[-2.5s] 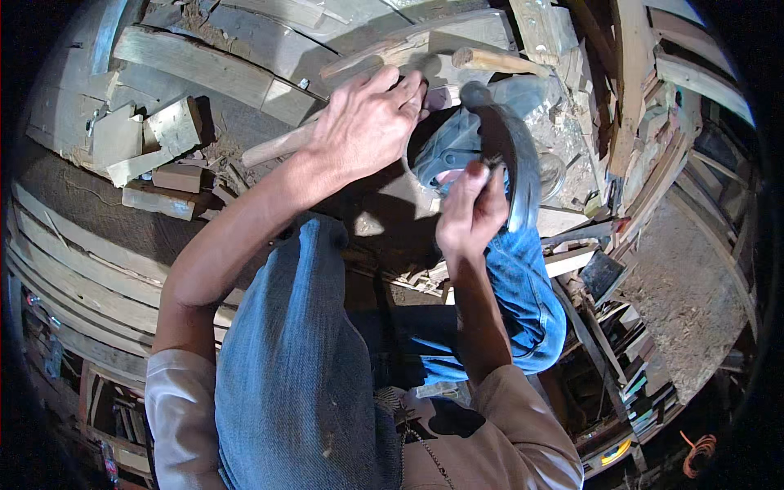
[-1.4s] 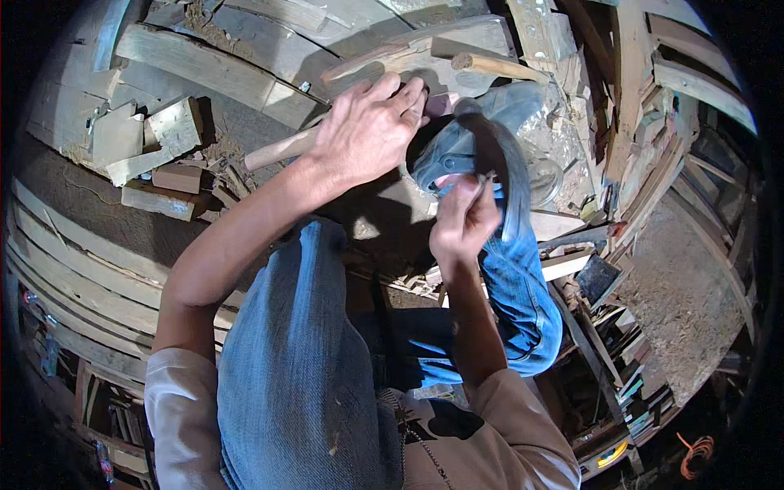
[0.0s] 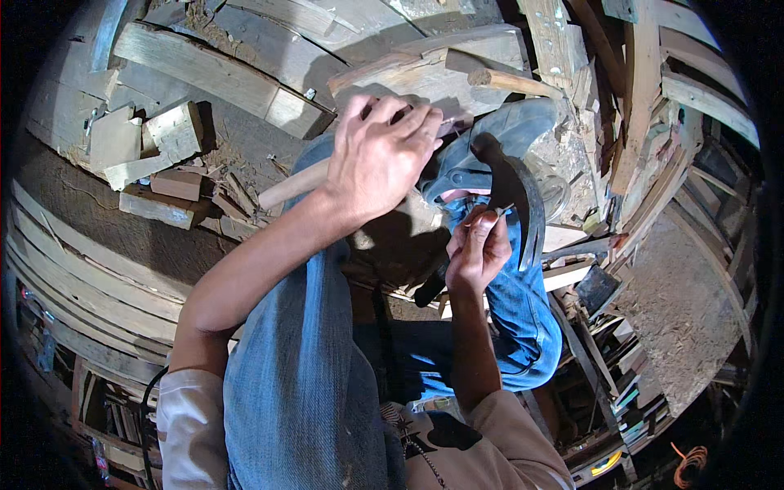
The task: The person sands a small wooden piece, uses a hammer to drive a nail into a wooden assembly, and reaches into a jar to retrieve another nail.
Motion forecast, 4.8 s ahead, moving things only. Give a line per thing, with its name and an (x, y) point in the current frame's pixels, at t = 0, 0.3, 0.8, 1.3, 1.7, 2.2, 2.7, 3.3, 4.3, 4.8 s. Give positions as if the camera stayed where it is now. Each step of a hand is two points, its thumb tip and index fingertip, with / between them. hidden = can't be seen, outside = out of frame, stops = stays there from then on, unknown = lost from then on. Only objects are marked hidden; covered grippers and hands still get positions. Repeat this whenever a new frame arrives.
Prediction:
claw hammer: (505, 196) (498, 201) (476, 210) (493, 211) (500, 198) (504, 169) (516, 174) (518, 166) (518, 171) (512, 190)
wooden stick with purple sandpaper: (365, 159) (371, 157) (375, 154) (376, 158) (365, 144) (354, 145) (354, 143) (347, 138) (346, 144) (346, 146)
small nail: (505, 209) (494, 220) hidden hidden hidden (504, 183) (517, 187) hidden (521, 192) (512, 216)
left hand: (433, 144)/(433, 115) (429, 152)/(437, 121) (422, 156)/(436, 124) (421, 162)/(437, 138) (422, 132)/(421, 97) (429, 137)/(427, 101) (429, 144)/(429, 107) (433, 141)/(426, 118) (427, 138)/(422, 107) (407, 141)/(413, 109)
right hand: (492, 211)/(467, 222) (481, 220)/(460, 226) (447, 232)/(441, 232) (456, 220)/(449, 222) (483, 220)/(458, 213) (489, 191)/(469, 192) (507, 194)/(478, 202) (509, 189)/(480, 203) (515, 196)/(484, 210) (486, 208)/(466, 212)

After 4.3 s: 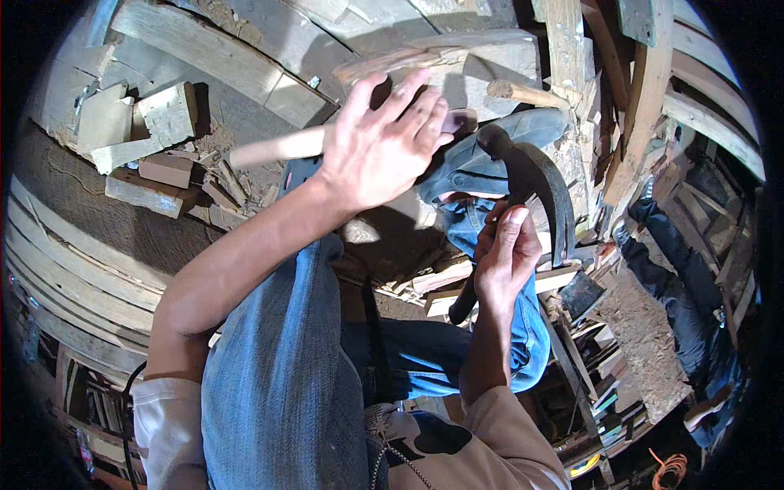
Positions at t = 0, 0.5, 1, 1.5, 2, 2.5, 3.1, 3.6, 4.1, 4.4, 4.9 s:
claw hammer: (527, 181) (518, 198) (536, 233) (513, 201) (517, 179) (529, 185) (525, 190) (506, 184) (506, 174) (495, 168) (501, 165)
wooden stick with purple sandpaper: (353, 137) (355, 140) (398, 149) (362, 131) (356, 135) (362, 137) (363, 133) (354, 133) stops
small nail: (528, 202) (516, 224) (517, 217) (518, 210) (519, 202) hidden hidden hidden (500, 195) (493, 188) (497, 185)
left hand: (437, 138)/(436, 106) (417, 140)/(429, 108) (427, 185)/(434, 132) (428, 140)/(437, 106) (436, 138)/(438, 105) (432, 139)/(438, 108) (433, 129)/(438, 99) (435, 126)/(430, 105) (434, 127)/(424, 111) (432, 131)/(433, 104) (429, 133)/(430, 111)
right hand: (523, 206)/(489, 216) (492, 215)/(470, 217) (471, 223)/(480, 203) (472, 215)/(460, 198) (510, 206)/(470, 198) (511, 204)/(475, 206) (487, 205)/(471, 213) (476, 199)/(461, 201) (477, 193)/(461, 197) (479, 188)/(461, 196) (470, 175)/(454, 185)

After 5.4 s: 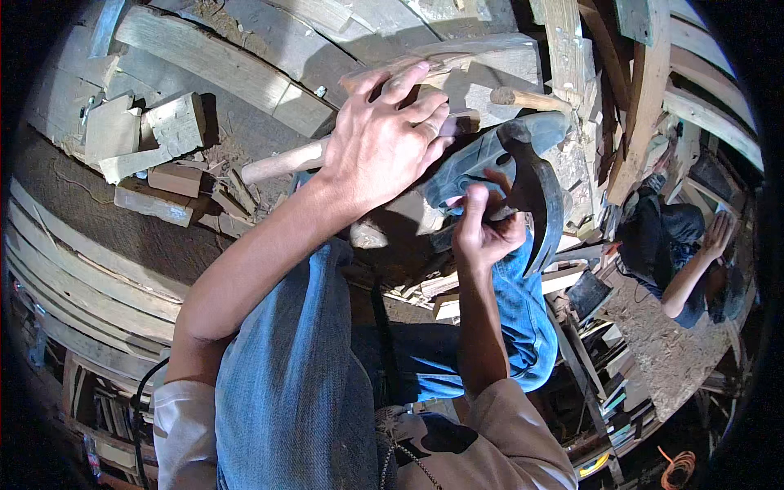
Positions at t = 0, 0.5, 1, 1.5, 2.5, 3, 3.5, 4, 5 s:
claw hammer: (529, 184) (514, 142) (510, 128) (520, 188) (510, 171) (556, 186) (504, 175) (663, 356) (526, 338)
wooden stick with purple sandpaper: (360, 145) (358, 146) (356, 145) (360, 146) (364, 147) (374, 143) (353, 147) (420, 145) (576, 440)
left hand: (443, 145)/(440, 118) (437, 145)/(438, 119) (441, 143)/(439, 115) (436, 144)/(437, 116) (436, 140)/(435, 117) (435, 142)/(442, 112) (433, 141)/(433, 112) (463, 155)/(463, 109) (574, 378)/(625, 371)
right hand: (482, 182)/(488, 174) (459, 138)/(467, 127) (458, 133)/(464, 124) (512, 209)/(487, 218) (507, 198)/(487, 219) (511, 201)/(490, 209) (494, 191)/(480, 203) (641, 336)/(596, 332) (520, 324)/(513, 319)

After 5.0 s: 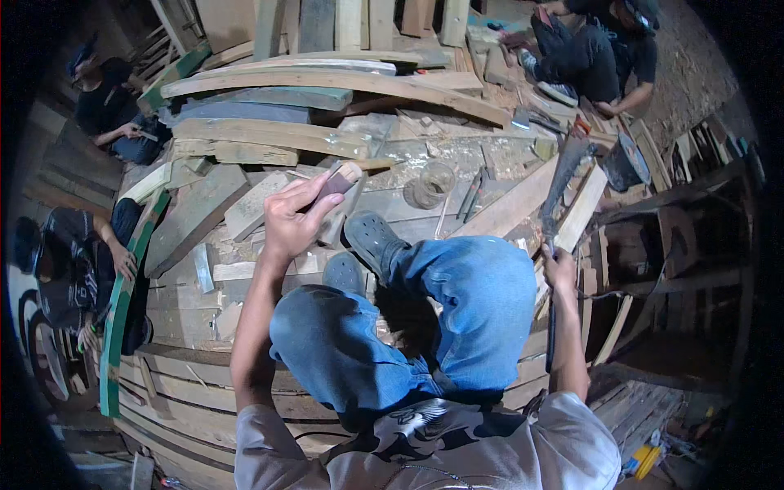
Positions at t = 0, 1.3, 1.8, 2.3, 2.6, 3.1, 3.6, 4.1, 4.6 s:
claw hammer: (549, 245) (435, 239) (435, 239) hidden hidden hidden hidden hidden hidden
wooden stick with purple sandpaper: (316, 200) (336, 218) (331, 219) (326, 203) hidden hidden hidden hidden hidden
clear plastic jar of nails: (431, 185) (431, 185) (421, 189) (377, 170) (368, 157) (404, 157) (410, 164) (383, 163) (391, 171)
left hand: (345, 198)/(336, 174) (353, 233)/(344, 209) (339, 234)/(328, 212) (385, 234)/(358, 170) (379, 199)/(350, 133) (403, 179)/(357, 89) (396, 179)/(346, 114) (383, 186)/(323, 115) (396, 199)/(337, 121)
right hand: (548, 248)/(551, 254) (458, 213)/(462, 197) (455, 213)/(453, 203) (424, 211)/(416, 192) (418, 197)/(412, 178) (487, 225)/(496, 185) (398, 207)/(384, 179) (455, 253)/(395, 214) (484, 264)/(426, 219)

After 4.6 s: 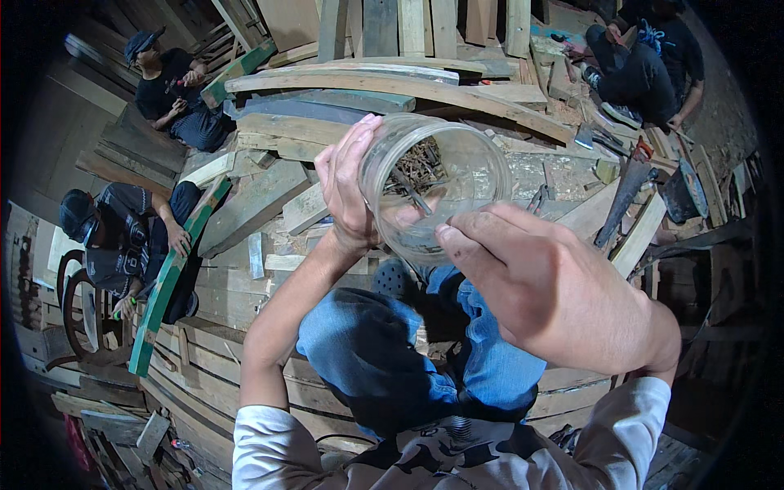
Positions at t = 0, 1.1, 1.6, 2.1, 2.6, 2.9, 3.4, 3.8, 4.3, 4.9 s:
left hand: (432, 211)/(377, 132) (429, 207)/(381, 137) (433, 203)/(380, 139) (412, 181)/(388, 145) (423, 208)/(377, 138) (424, 227)/(373, 140) (429, 214)/(383, 139) (413, 186)/(391, 142) (425, 220)/(377, 141) (433, 222)/(387, 141)
right hand: (508, 285)/(450, 234) (468, 286)/(453, 254) (479, 272)/(451, 228) (436, 230)/(431, 218) (462, 269)/(459, 256) (497, 290)/(475, 252) (496, 237)/(493, 218) (457, 214)/(446, 202) (498, 244)/(491, 230) (500, 228)/(501, 210)

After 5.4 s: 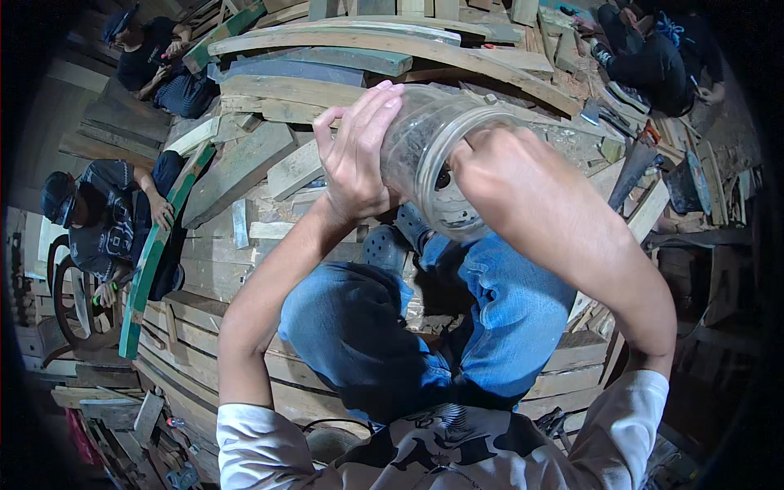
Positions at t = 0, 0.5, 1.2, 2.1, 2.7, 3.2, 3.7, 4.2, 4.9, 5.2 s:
clear plastic jar of nails: (451, 157) (446, 153) (436, 140) (444, 164) (432, 175) (446, 171) (447, 157) (448, 156) (430, 156) (436, 153)
left hand: (420, 159)/(394, 100) (418, 154)/(395, 97) (425, 164)/(397, 98) (399, 153)/(378, 104) (406, 164)/(387, 128) (396, 148)/(386, 108) (433, 170)/(391, 98) (402, 154)/(398, 100) (396, 147)/(383, 99) (407, 169)/(377, 97)
right hand: (487, 191)/(471, 170) (460, 169)/(448, 160) (466, 170)/(456, 163) (518, 216)/(485, 175) (424, 262)/(416, 227) (458, 220)/(456, 206) (442, 174)/(422, 145) (435, 176)/(417, 144) (456, 186)/(436, 157) (509, 179)/(485, 148)

